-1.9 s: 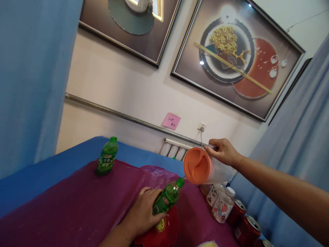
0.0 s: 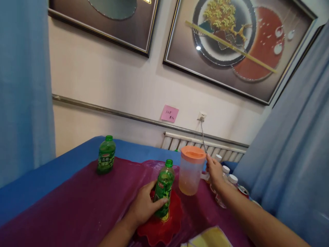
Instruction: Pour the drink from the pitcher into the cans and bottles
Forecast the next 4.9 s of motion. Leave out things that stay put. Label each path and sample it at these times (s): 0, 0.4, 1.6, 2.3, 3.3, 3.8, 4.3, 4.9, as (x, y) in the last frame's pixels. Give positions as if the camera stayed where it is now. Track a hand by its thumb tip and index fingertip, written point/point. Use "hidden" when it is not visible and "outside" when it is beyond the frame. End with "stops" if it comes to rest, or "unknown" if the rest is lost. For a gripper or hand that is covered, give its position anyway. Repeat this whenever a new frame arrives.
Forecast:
green plastic bottle: (164, 189) (164, 189) (216, 197) (234, 201) (235, 206) stops
green plastic bottle: (106, 155) (106, 155) (106, 155) (106, 155) (105, 155) (106, 153) (151, 164) (158, 185)
left hand: (164, 199)/(163, 185) (165, 200)/(163, 182) (162, 193)/(161, 178) (163, 187)/(161, 177) (114, 159)/(102, 159) (120, 158)/(112, 160) (162, 172)/(153, 165) (162, 193)/(158, 180)
right hand: (208, 154)/(209, 165) (205, 162)/(203, 172) (214, 197)/(219, 187) (235, 199)/(244, 196) unknown

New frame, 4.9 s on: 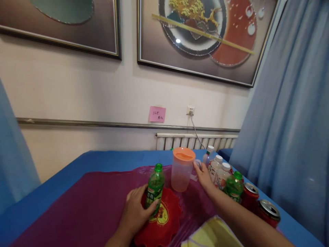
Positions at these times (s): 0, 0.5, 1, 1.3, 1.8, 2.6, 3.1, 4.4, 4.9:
clear pitcher with orange lid: (182, 169) (185, 164) (190, 157) (186, 154) (181, 154) (180, 156) stops
green plastic bottle: (154, 190) (153, 193) (152, 193) (154, 195) (153, 197) stops
left hand: (156, 199)/(151, 187) (155, 203)/(151, 188) (155, 205)/(153, 189) (156, 208)/(154, 191) (157, 210)/(155, 192) (156, 210)/(155, 194) (157, 211)/(155, 196) stops
right hand: (195, 163)/(196, 167) (199, 143)/(202, 154) (193, 133)/(203, 138) (188, 132)/(199, 137) (181, 134)/(193, 136) (179, 137)/(190, 138) stops

